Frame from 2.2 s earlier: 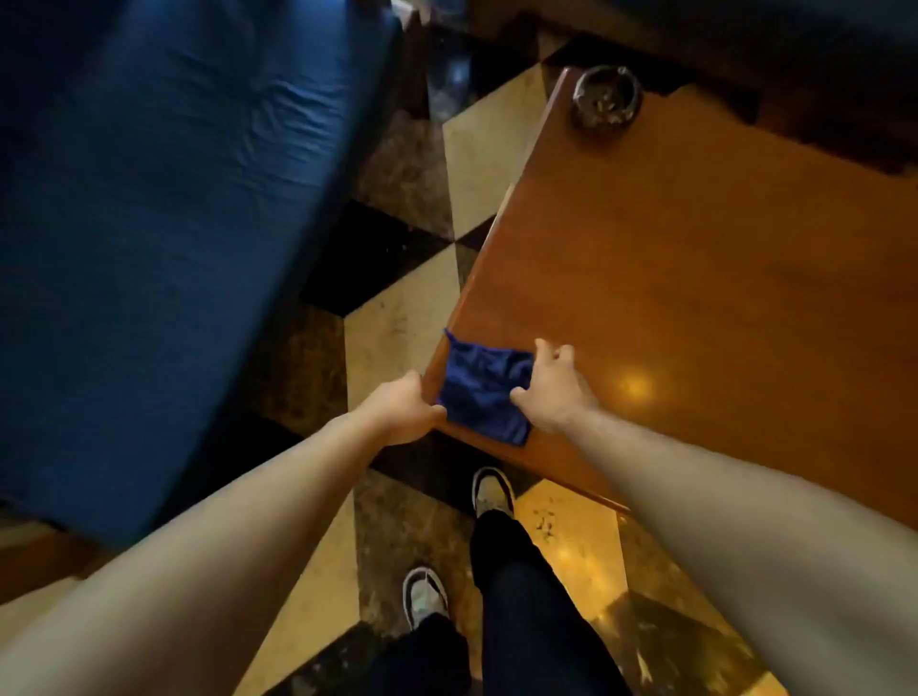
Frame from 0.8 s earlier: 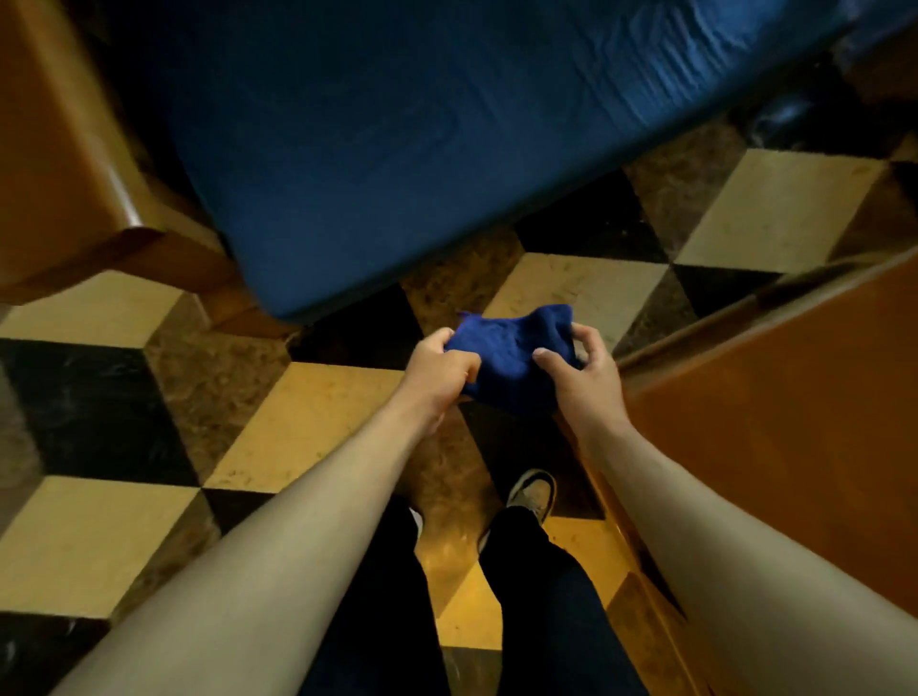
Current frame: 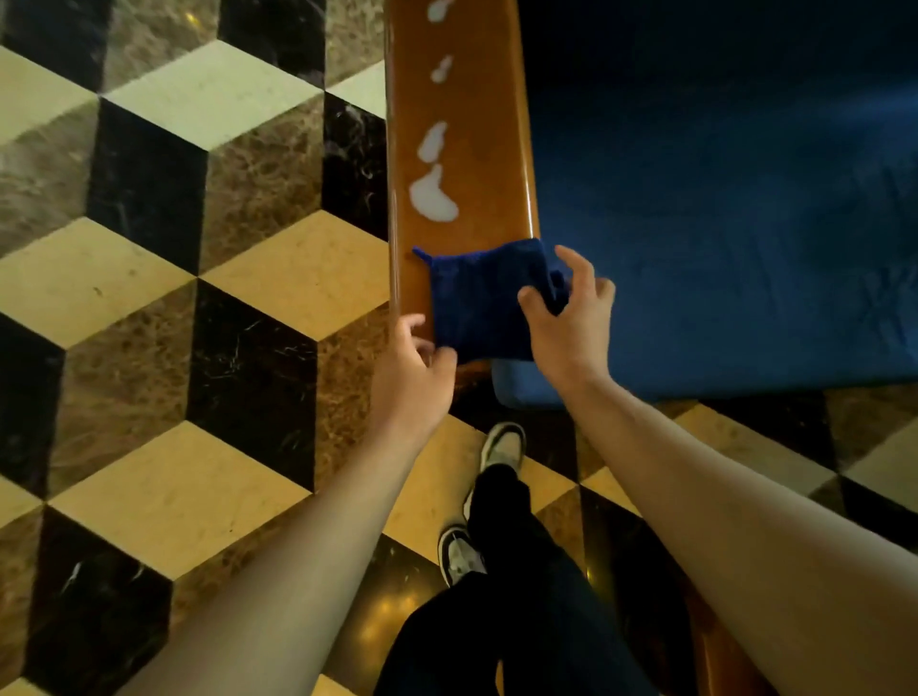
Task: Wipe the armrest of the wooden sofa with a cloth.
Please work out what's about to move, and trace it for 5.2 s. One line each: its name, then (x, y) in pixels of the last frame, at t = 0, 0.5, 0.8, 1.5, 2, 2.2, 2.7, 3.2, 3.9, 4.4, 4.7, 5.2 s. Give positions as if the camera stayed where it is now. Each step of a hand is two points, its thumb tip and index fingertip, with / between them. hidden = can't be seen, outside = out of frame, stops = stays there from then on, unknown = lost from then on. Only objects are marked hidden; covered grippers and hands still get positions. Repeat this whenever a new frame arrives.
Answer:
blue cloth: (491, 300) (488, 229) (504, 186) (473, 137) (420, 166) (429, 281) (478, 194) (492, 309) (410, 82) (425, 134) (466, 63) (485, 56)
left hand: (446, 343)/(426, 311) (366, 233)/(373, 262) (350, 216)/(355, 255) (335, 151)/(370, 209) (329, 134)/(362, 196) (368, 165)/(397, 216) (365, 181)/(401, 222) (359, 201)/(389, 243) (343, 45)/(378, 87) (360, 29)/(385, 79) (379, 2)/(405, 50) outside/(401, 6)
right hand: (529, 285)/(560, 250) (469, 226)/(522, 182) (496, 185)/(528, 159) (458, 137)/(492, 111) (384, 184)/(430, 128) (387, 320)/(420, 248) (452, 184)/(529, 178) (444, 311)/(545, 286) (374, 89)/(382, 37) (386, 133)/(448, 103) (442, 20)/(513, 30) (462, 35)/(518, 37)

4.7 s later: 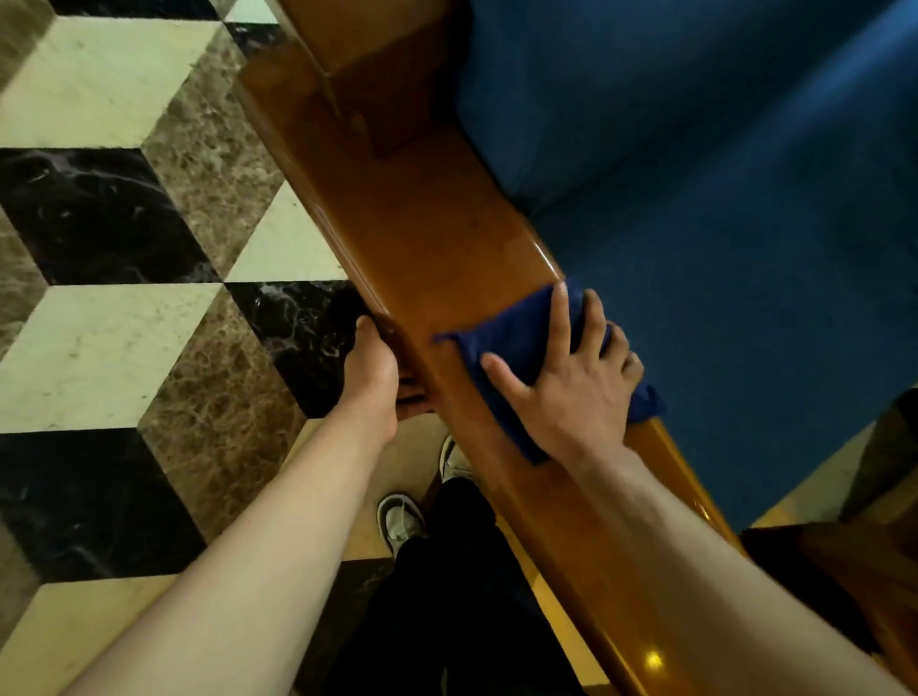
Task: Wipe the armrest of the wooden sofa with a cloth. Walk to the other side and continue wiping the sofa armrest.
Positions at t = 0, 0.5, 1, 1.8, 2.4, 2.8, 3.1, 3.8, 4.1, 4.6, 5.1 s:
blue cloth: (541, 366) (559, 348) (527, 282) (383, 234) (351, 200) (612, 570) outside (129, 564) outside outside outside
left hand: (366, 314)/(413, 333) (325, 270)/(384, 291) (289, 210)/(348, 243) (241, 147)/(301, 191) (278, 192)/(332, 214) (528, 558)/(544, 548) outside/(610, 689) (158, 524)/(172, 482) outside outside outside
right hand: (491, 336)/(560, 285) (526, 343)/(567, 286) (479, 256)/(536, 246) (344, 260)/(329, 180) (312, 242)/(328, 172) (559, 602)/(591, 532) outside (94, 417)/(49, 486) outside outside outside

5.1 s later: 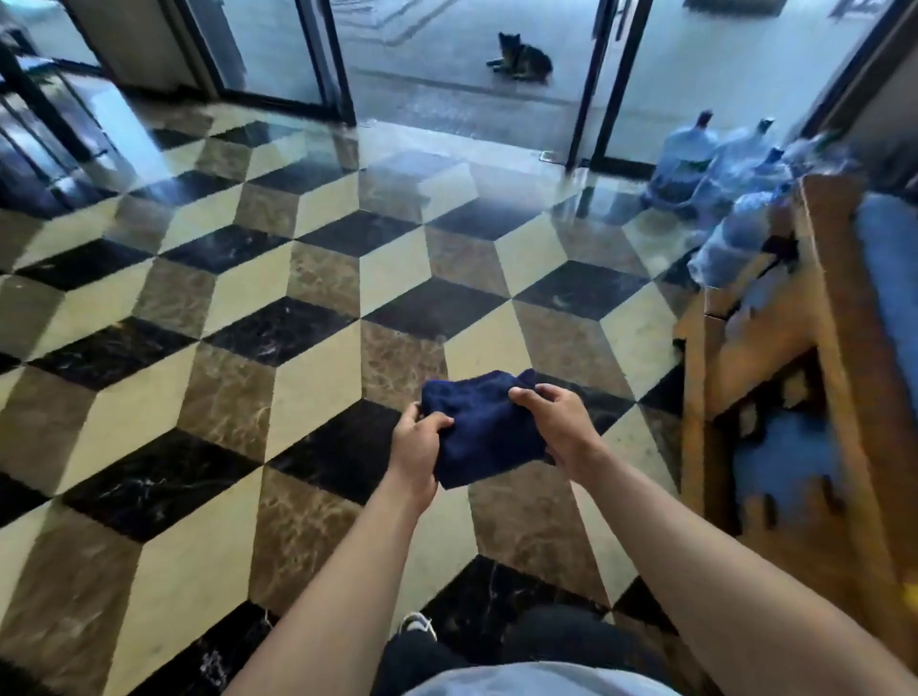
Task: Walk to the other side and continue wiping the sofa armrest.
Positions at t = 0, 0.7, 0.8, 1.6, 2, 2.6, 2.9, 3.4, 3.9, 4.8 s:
blue cloth: (482, 428) (623, 209) (647, 187) (772, 172) (831, 210) (871, 246) (914, 271) (911, 264) (916, 265) outside
left hand: (451, 428)/(450, 410) (612, 189)/(615, 182) (633, 177)/(636, 167) (761, 169)/(765, 174) (805, 206)/(817, 207) (852, 234)/(849, 241) (889, 238)/(881, 244) outside/(915, 251) outside outside
right hand: (508, 392)/(506, 400) (659, 196)/(653, 205) (679, 184)/(672, 192) (791, 177)/(808, 180) (805, 207)/(836, 213) (870, 235)/(888, 258) outside (895, 255)/outside (898, 252)/outside outside

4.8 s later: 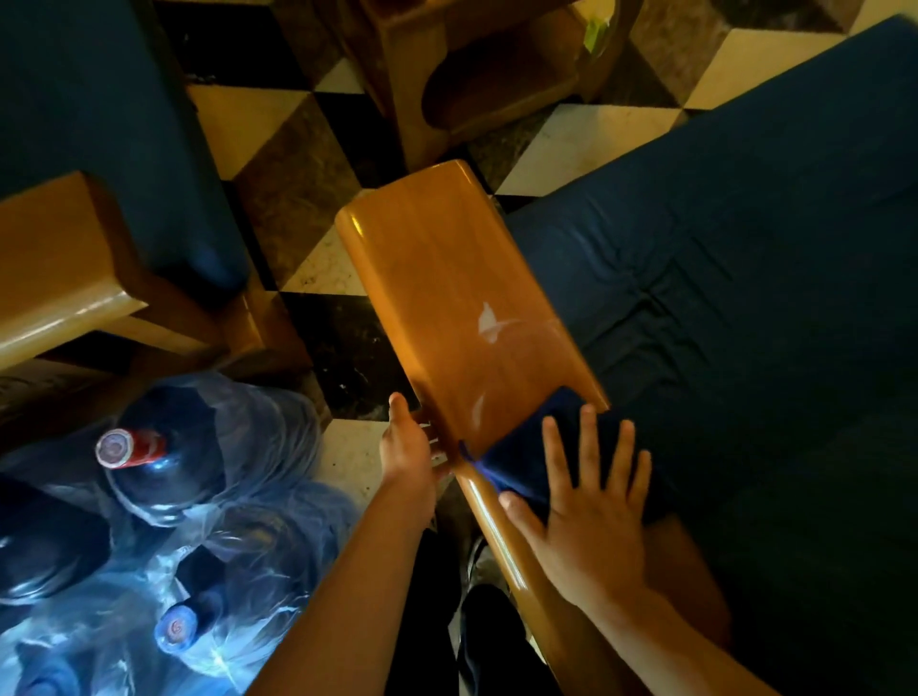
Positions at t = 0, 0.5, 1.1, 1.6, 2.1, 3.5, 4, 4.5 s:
blue cloth: (562, 459) (424, 316) (477, 249) (485, 304) (378, 198) outside (309, 627) (89, 393)
left hand: (396, 393)/(440, 413) (344, 329)/(385, 342) (370, 307)/(396, 327) (347, 279)/(390, 294) (322, 296)/(378, 306) outside (325, 585)/(367, 548) (35, 368)/(91, 360)
right hand: (504, 495)/(547, 426) (393, 379)/(385, 315) (435, 246)/(497, 211) (456, 338)/(485, 275) (353, 258)/(354, 225) outside (311, 631)/(345, 506) (108, 333)/(128, 316)

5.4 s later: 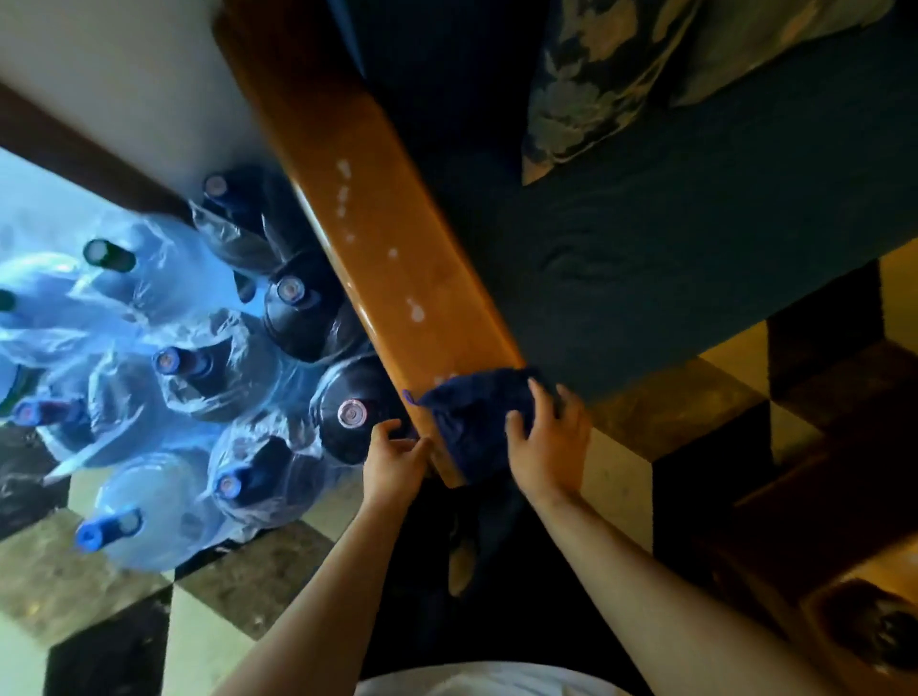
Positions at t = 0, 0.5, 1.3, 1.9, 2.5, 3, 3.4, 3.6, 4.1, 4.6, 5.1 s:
blue cloth: (479, 420) (451, 351) (431, 250) (350, 187) (256, 138) (335, 245) (303, 192) (390, 357) (378, 304) (481, 434) (339, 167)
left hand: (433, 441)/(406, 428) (376, 390)/(398, 401) (332, 333)/(376, 340) (284, 271)/(329, 279) (251, 244)/(299, 247) (298, 323)/(351, 320) (340, 404)/(398, 393) (371, 439)/(418, 425) (367, 462)/(410, 449) (364, 407)/(399, 406) (291, 249)/(323, 262)
right hand: (512, 418)/(534, 388) (423, 352)/(448, 301) (415, 246)/(444, 223) (332, 205)/(336, 156) (243, 151)/(222, 118) (335, 290)/(312, 284) (289, 224)/(287, 213) (394, 400)/(391, 386) (371, 350)/(348, 323) (499, 461)/(456, 427) (331, 173)/(315, 145)

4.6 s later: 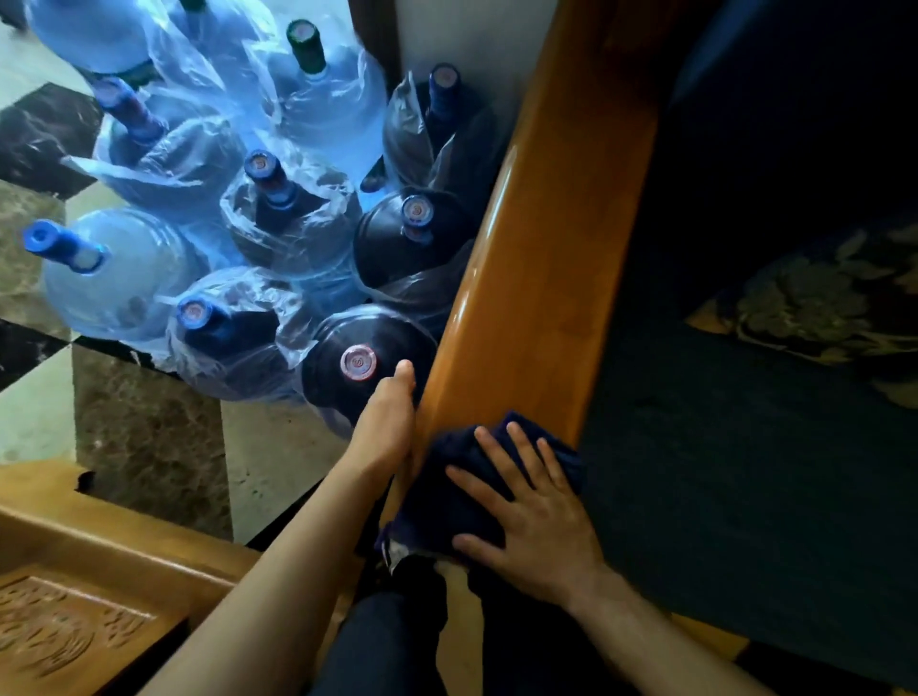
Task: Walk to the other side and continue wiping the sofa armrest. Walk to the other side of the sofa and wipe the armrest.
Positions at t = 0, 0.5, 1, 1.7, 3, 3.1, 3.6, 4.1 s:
blue cloth: (473, 491) (598, 142) (551, 254) (594, 557) outside outside outside outside
left hand: (406, 353)/(429, 384) (492, 158)/(498, 200) (479, 247)/(489, 280) (631, 535)/(619, 531) outside outside outside outside
right hand: (462, 534)/(458, 460) (588, 137)/(598, 104) (530, 270)/(535, 231) (623, 571)/(648, 513) outside outside outside outside

